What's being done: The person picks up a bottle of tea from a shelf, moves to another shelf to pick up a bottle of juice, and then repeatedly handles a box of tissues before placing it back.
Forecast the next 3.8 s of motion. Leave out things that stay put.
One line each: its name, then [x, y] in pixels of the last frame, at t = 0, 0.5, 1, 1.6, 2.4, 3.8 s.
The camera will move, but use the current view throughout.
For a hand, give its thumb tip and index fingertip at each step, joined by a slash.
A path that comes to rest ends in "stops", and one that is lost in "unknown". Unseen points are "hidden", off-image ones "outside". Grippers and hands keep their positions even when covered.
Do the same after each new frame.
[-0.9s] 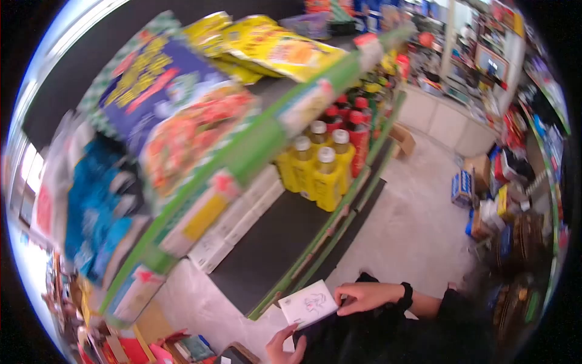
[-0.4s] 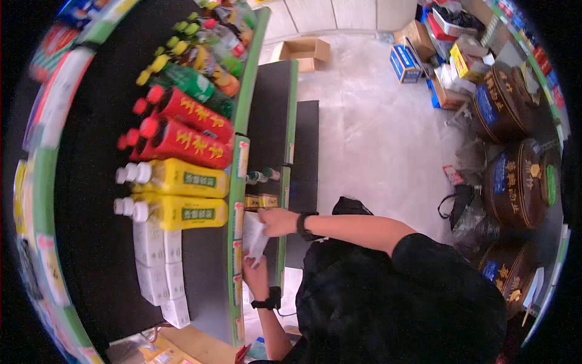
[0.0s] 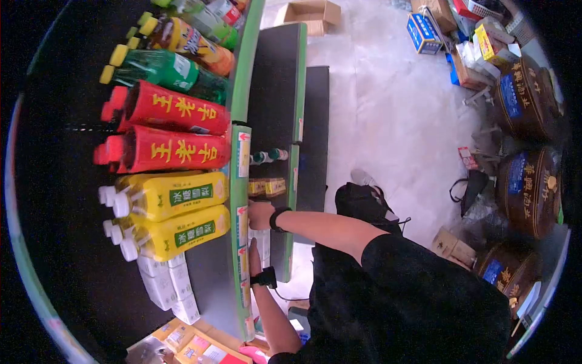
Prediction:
white tissue box: [250, 222] [240, 212] hidden hidden hidden hidden
white tissue box: [159, 289] [159, 289] [159, 289] [159, 289] hidden [278, 291]
left hand: [253, 239]/[246, 240] [243, 273]/[223, 275] [246, 277]/[227, 277] [255, 286]/[248, 285] [184, 327]/[158, 322] [300, 319]/[291, 307]
right hand: [250, 223]/[241, 208] [236, 224]/[227, 211] [225, 218]/[227, 211] [257, 222]/[251, 214] [180, 321]/[155, 305] [283, 300]/[276, 291]

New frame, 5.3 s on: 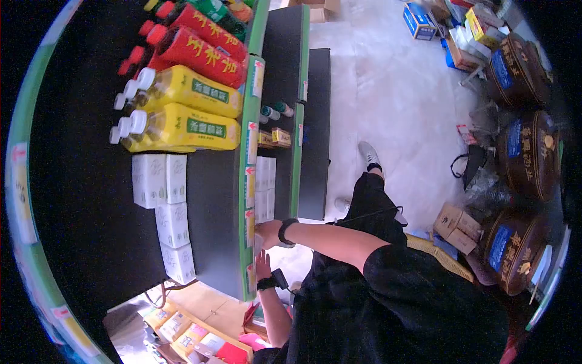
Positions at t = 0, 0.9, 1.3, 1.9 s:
white tissue box: [179, 263] [179, 263] [179, 263] [192, 290]
left hand: [245, 259]/[251, 250] [252, 305]/[244, 295] [186, 288]/[175, 283] [217, 317]/[205, 313]
right hand: [266, 247]/[250, 231] [297, 266]/[280, 247] [193, 288]/[169, 270] [208, 314]/[184, 307]

